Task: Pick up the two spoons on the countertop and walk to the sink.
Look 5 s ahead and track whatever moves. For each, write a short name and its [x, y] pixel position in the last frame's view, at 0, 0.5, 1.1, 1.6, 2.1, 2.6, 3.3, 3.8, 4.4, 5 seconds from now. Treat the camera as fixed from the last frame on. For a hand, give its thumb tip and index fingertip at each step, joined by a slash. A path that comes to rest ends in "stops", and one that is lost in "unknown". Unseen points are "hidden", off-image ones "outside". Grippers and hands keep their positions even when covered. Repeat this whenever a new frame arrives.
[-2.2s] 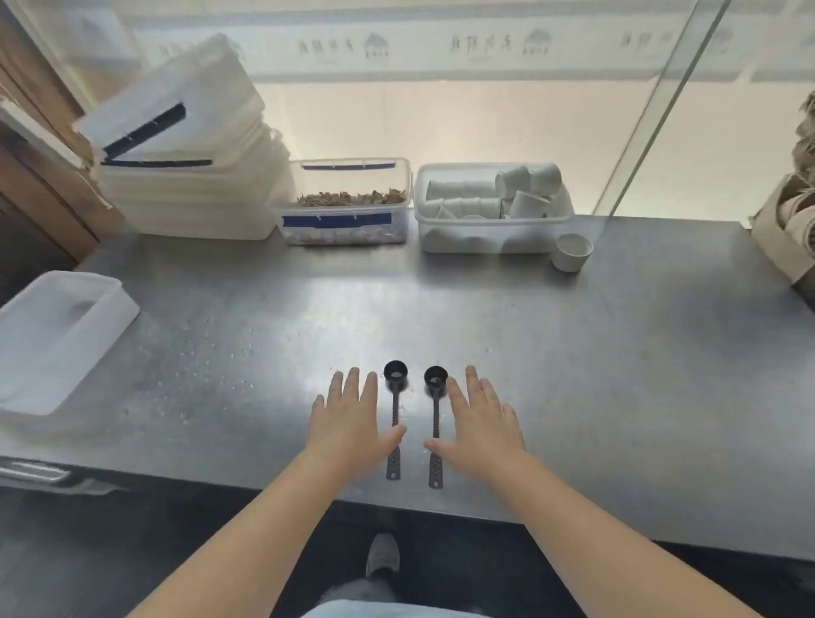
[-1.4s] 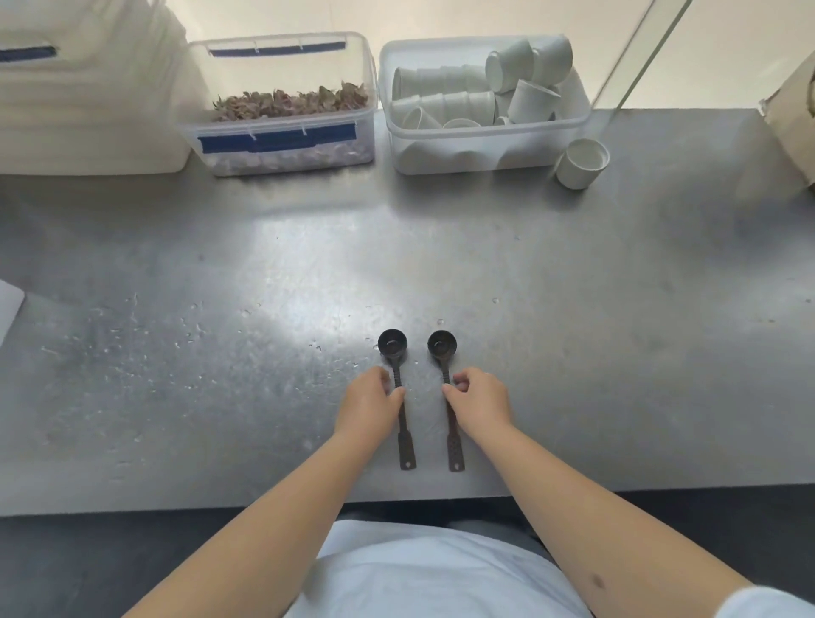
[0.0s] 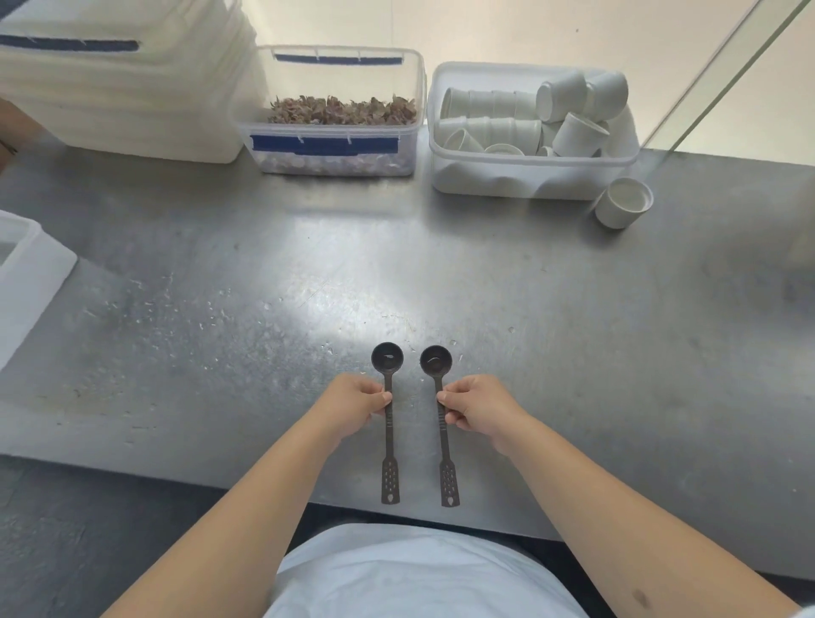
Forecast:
dark long-handled measuring spoon: [388, 422] [332, 501] outside outside hidden hidden hidden hidden hidden hidden
dark long-handled measuring spoon: [442, 424] [375, 476] outside outside outside hidden hidden hidden hidden hidden
left hand: [388, 394]/[393, 406] [318, 466]/[324, 483] outside outside unknown
right hand: [439, 396]/[438, 401] [359, 440]/[358, 450] outside outside outside unknown

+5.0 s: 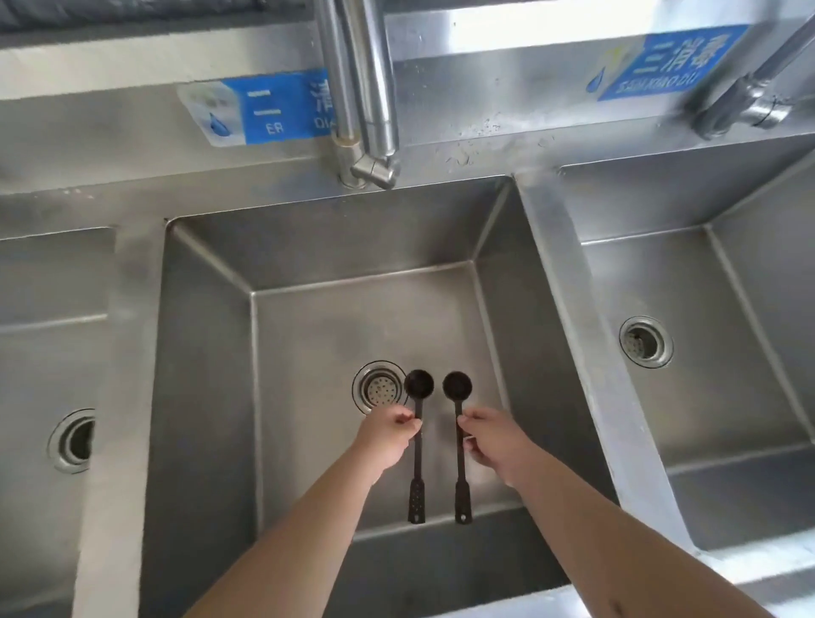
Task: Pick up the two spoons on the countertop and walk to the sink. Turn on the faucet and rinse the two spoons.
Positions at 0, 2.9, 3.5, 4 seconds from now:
dark long-handled measuring spoon: [460, 446] [440, 432] [440, 432] [447, 420]
left hand: [417, 419]/[419, 427] [357, 217]/[364, 143] [405, 396]/[418, 378] [418, 418]/[421, 407]
right hand: [462, 421]/[456, 425] [373, 153]/[383, 173] [447, 407]/[450, 411] [445, 406]/[450, 416]

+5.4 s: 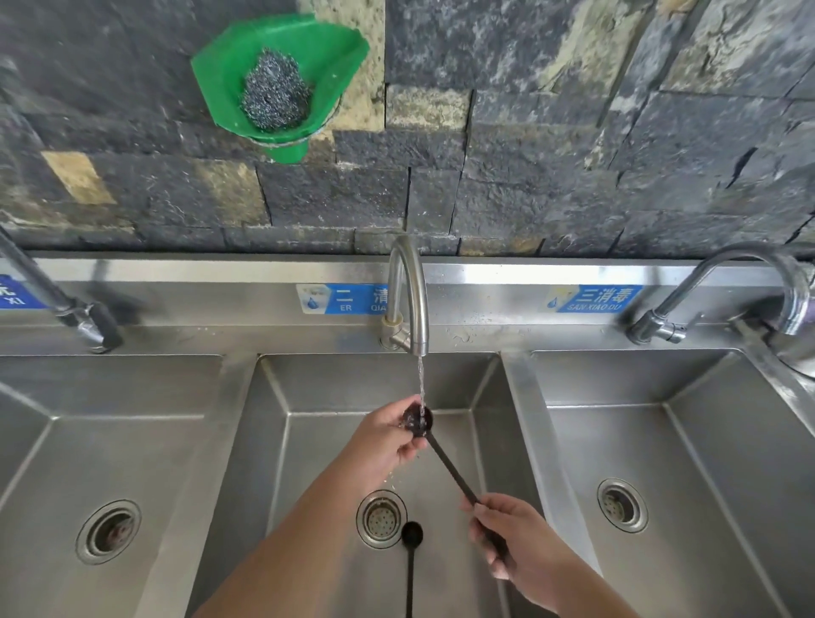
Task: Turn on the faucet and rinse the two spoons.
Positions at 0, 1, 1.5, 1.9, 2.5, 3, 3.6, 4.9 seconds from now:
dark long-handled measuring spoon: [456, 475] [433, 408] [340, 401] [472, 408] [477, 432] [478, 450] [460, 514] [632, 550]
left hand: [413, 443]/[424, 401] [369, 396]/[366, 371] [270, 413]/[259, 385] [397, 389]/[405, 381] [415, 399]/[416, 382] [433, 414]/[437, 381] [459, 485]/[460, 471] [625, 550]/[626, 546]
right hand: [472, 514]/[458, 513] [471, 420]/[477, 417] [390, 388]/[380, 391] [533, 405]/[505, 409] [518, 460]/[507, 443] [511, 485]/[486, 467] [469, 568]/[458, 537] [630, 558]/[625, 556]

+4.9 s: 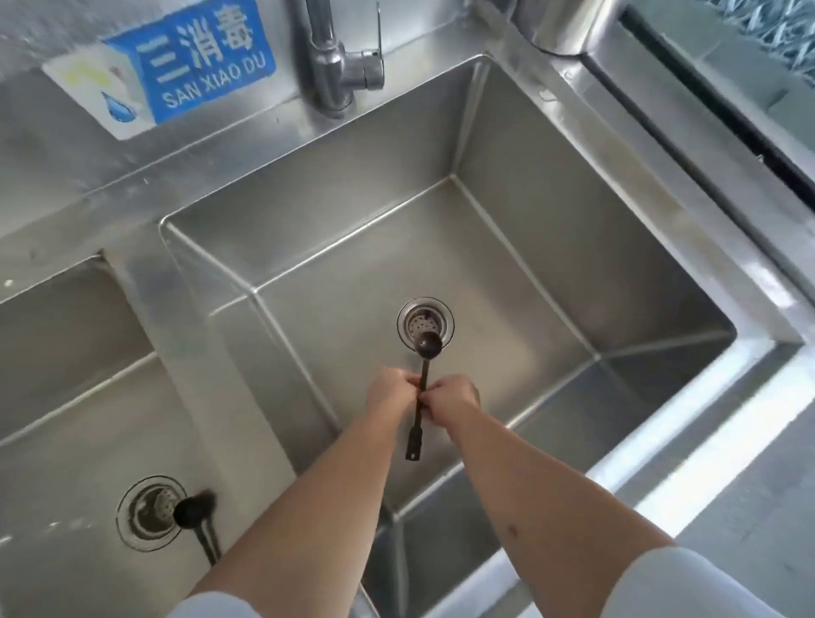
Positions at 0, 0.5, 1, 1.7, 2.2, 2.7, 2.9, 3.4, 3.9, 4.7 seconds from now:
dark long-handled measuring spoon: [208, 545] [208, 545] [208, 545] [208, 545] [200, 561] [105, 566] [75, 571] outside outside outside
dark long-handled measuring spoon: [422, 394] [430, 411] [419, 412] stops
left hand: [419, 392]/[424, 383] [424, 413]/[434, 415] [315, 397]/[298, 346] [176, 575]/[173, 552] [169, 550]/[176, 539] [46, 531]/[43, 530] outside outside outside outside
right hand: [423, 400]/[419, 400] [434, 415]/[433, 414] [329, 429]/[352, 354] [174, 581]/[205, 545] [189, 549]/[176, 560] [87, 617]/outside outside [61, 556]/[51, 568] [10, 579]/outside outside

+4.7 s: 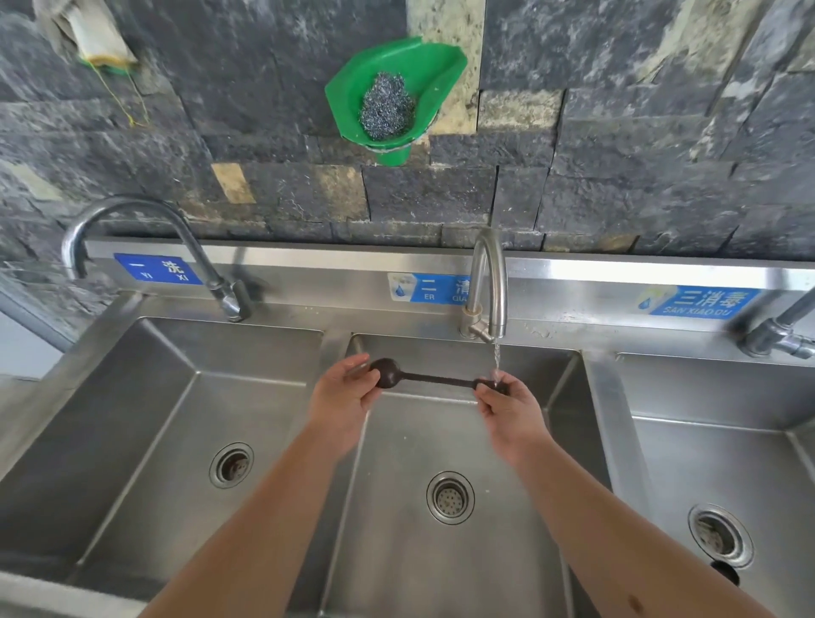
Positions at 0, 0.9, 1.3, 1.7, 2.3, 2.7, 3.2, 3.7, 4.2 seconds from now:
dark long-handled measuring spoon: [437, 380] [571, 391] [547, 428] [537, 475] [612, 493] [764, 551] [684, 580] [674, 582] [694, 584]
left hand: [377, 377]/[372, 360] [493, 377]/[494, 358] [501, 382]/[505, 377] [532, 461]/[540, 459] [609, 488]/[614, 477] [760, 544]/[762, 536] [688, 576]/[690, 571] [685, 569]/[664, 556] [678, 487]/[661, 449]
right hand: [475, 390]/[490, 375] [621, 418]/[630, 395] [584, 474]/[565, 461] [589, 545]/[565, 543] [612, 561]/[606, 527] [758, 567]/[755, 565] [702, 585]/[691, 586] [696, 581]/[688, 586] [681, 500]/[684, 467]

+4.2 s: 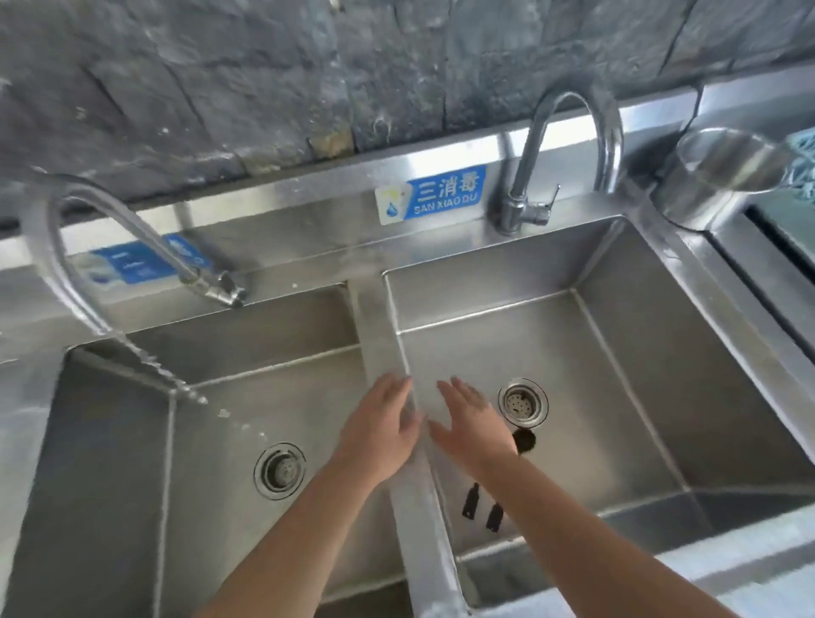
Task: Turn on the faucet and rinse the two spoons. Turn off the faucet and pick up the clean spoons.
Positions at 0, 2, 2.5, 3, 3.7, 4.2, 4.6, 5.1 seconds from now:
left hand: [419, 409]/[408, 371] [187, 315]/[200, 270] [168, 318]/[181, 267] [167, 408]/[163, 348] [195, 539]/[196, 457] [401, 526]/[390, 445] [524, 497]/[515, 440] [497, 469]/[493, 461]

